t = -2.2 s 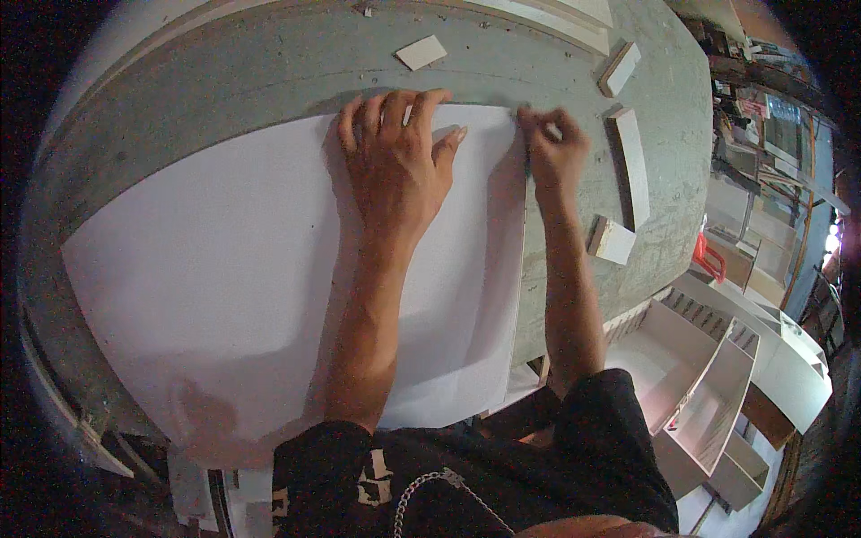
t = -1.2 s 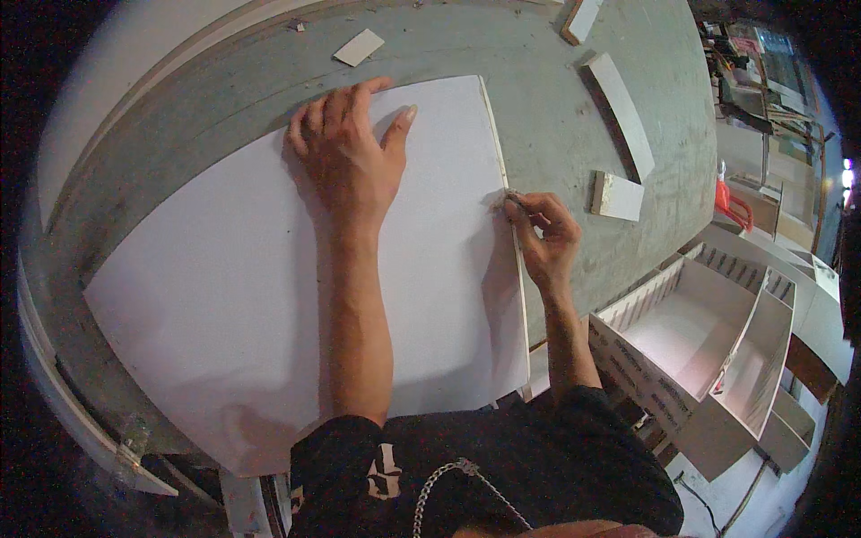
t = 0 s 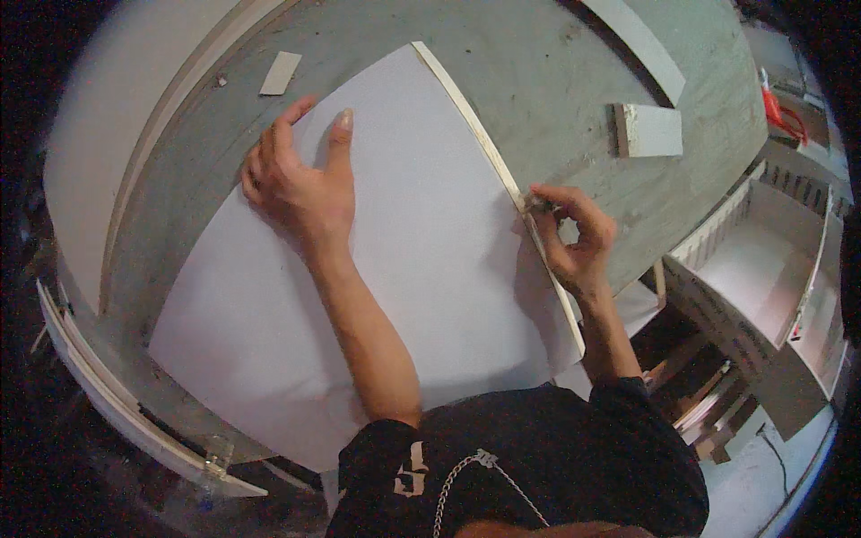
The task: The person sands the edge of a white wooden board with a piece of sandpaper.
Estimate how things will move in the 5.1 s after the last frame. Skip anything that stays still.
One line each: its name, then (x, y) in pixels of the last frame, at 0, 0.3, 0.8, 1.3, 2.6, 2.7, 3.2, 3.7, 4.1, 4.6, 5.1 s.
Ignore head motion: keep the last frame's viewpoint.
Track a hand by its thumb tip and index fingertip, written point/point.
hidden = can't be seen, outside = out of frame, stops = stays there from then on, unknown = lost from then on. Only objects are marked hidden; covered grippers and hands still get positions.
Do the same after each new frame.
small piece of sandpaper: (535, 203) (525, 243) (514, 225) (511, 242) (550, 224) (539, 224) (472, 164) (492, 200) (492, 208) (473, 150) (516, 224)
left hand: (349, 118)/(308, 104) (341, 119)/(299, 108) (326, 120)/(284, 112) (355, 99)/(294, 86) (378, 72)/(329, 63) (378, 74)/(328, 65) (389, 72)/(342, 63) (390, 71)/(342, 62) (383, 71)/(339, 64) (388, 68)/(348, 65) (392, 69)/(348, 64)
right hand: (539, 211)/(535, 188) (539, 244)/(532, 226) (536, 242)/(533, 217) (526, 270)/(520, 235) (561, 217)/(549, 201) (547, 230)/(545, 211) (484, 189)/(492, 183) (501, 226)/(496, 202) (500, 230)/(494, 206) (487, 187)/(481, 168) (528, 219)/(525, 207)

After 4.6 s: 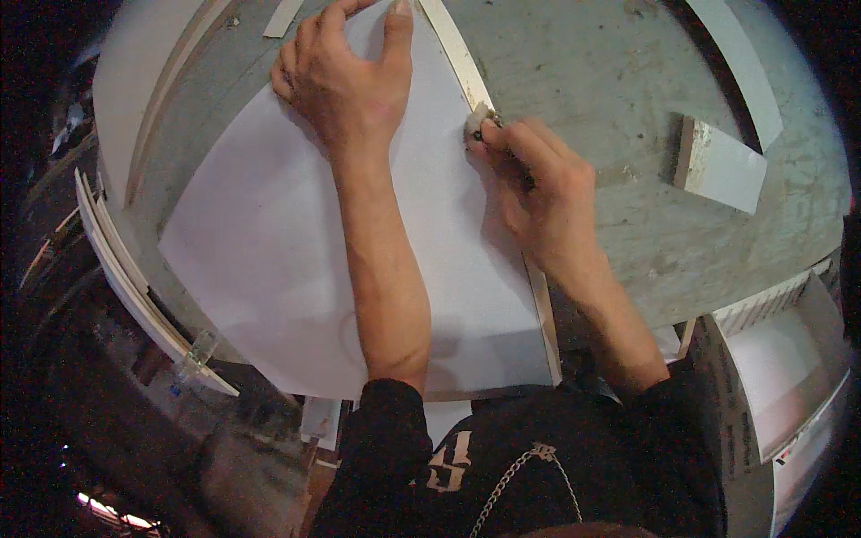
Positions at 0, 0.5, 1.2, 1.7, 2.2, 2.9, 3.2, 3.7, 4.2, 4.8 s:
small piece of sandpaper: (479, 124) (512, 224) (479, 186) (473, 130) (532, 203) (521, 249) (523, 255) (532, 229) (528, 240) (519, 212)
left hand: (395, 17)/(355, 12) (396, 18)/(354, 10) (401, 18)/(358, 12) (402, 14)/(360, 8) (408, 19)/(360, 7) (377, 21)/(340, 16) (382, 22)/(343, 15) (389, 18)/(349, 13) stops
right hand: (489, 172)/(482, 147) (530, 223)/(528, 207) (497, 184)/(495, 169) (484, 132)/(497, 134) (543, 202)/(550, 199) (515, 260)/(514, 231) (527, 254)/(518, 225) (545, 244)/(538, 213) (542, 251)/(534, 224) (533, 207)/(523, 194)

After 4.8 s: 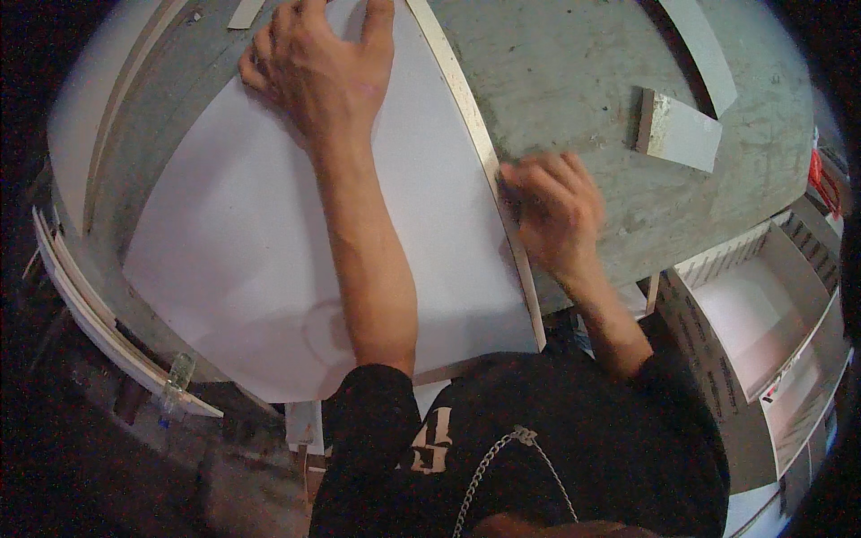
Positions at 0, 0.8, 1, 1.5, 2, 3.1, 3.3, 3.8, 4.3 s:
small piece of sandpaper: (506, 183) (492, 134) (490, 127) (456, 79) (450, 59) (460, 78) (474, 113) (476, 90) (488, 134)
right hand: (518, 178)/(510, 166) (507, 153)/(503, 145) (508, 151)/(502, 144) (480, 85)/(481, 86) (474, 83)/(461, 68) (488, 82)/(462, 72) (490, 97)/(472, 91) (490, 107)/(489, 101) (506, 121)/(496, 124)

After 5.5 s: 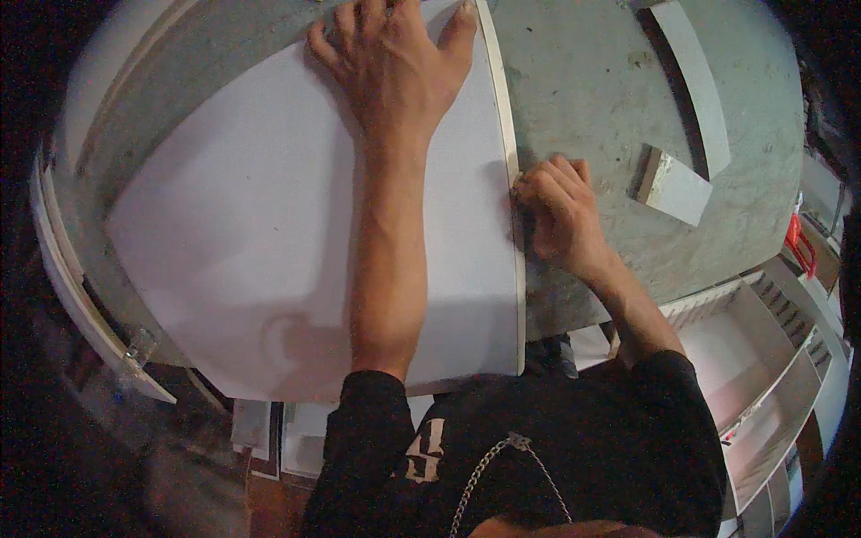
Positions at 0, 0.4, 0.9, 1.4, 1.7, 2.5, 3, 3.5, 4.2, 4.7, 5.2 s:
small piece of sandpaper: (518, 190) (513, 155) (496, 171) (533, 225) (504, 34) (479, 9) (509, 87) (512, 70) (493, 58) (494, 71) (492, 44)
left hand: (466, 12)/outside (466, 11)/outside (466, 11)/outside (475, 19)/outside (476, 10)/outside (452, 1)/outside (453, 7)/(427, 4) (466, 15)/(439, 7) (447, 20)/(434, 8) (449, 18)/(441, 3) (453, 12)/outside
right hand: (536, 185)/(527, 184) (529, 157)/(524, 151) (498, 193)/(503, 171) (542, 245)/(535, 221) (524, 50)/(532, 51) (502, 15)/(498, 12) (508, 95)/(512, 88) (515, 92)/(520, 87) (497, 60)/(508, 57) (510, 80)/(505, 63) (502, 57)/(501, 50)

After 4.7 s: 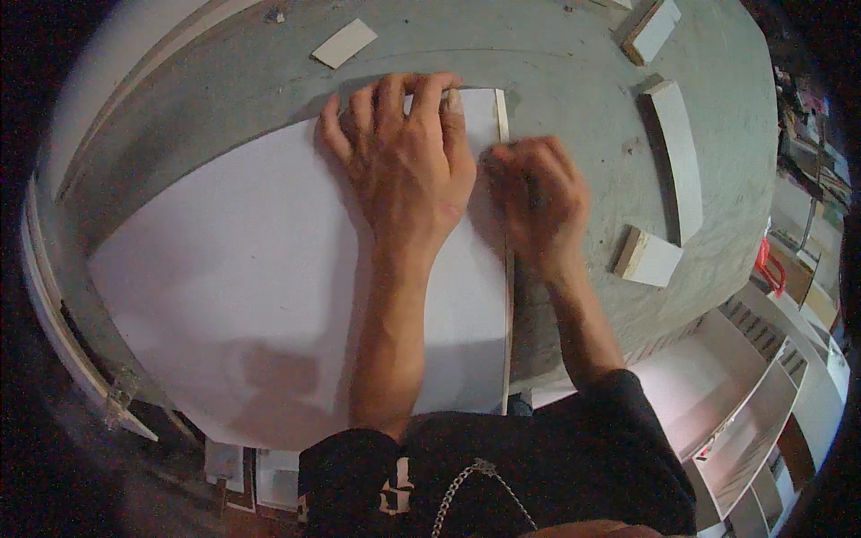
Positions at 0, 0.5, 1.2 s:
small piece of sandpaper: (494, 157) (496, 131) (496, 144)
right hand: (507, 166)/(506, 150) (504, 145)/(505, 140) (513, 151)/(506, 133)

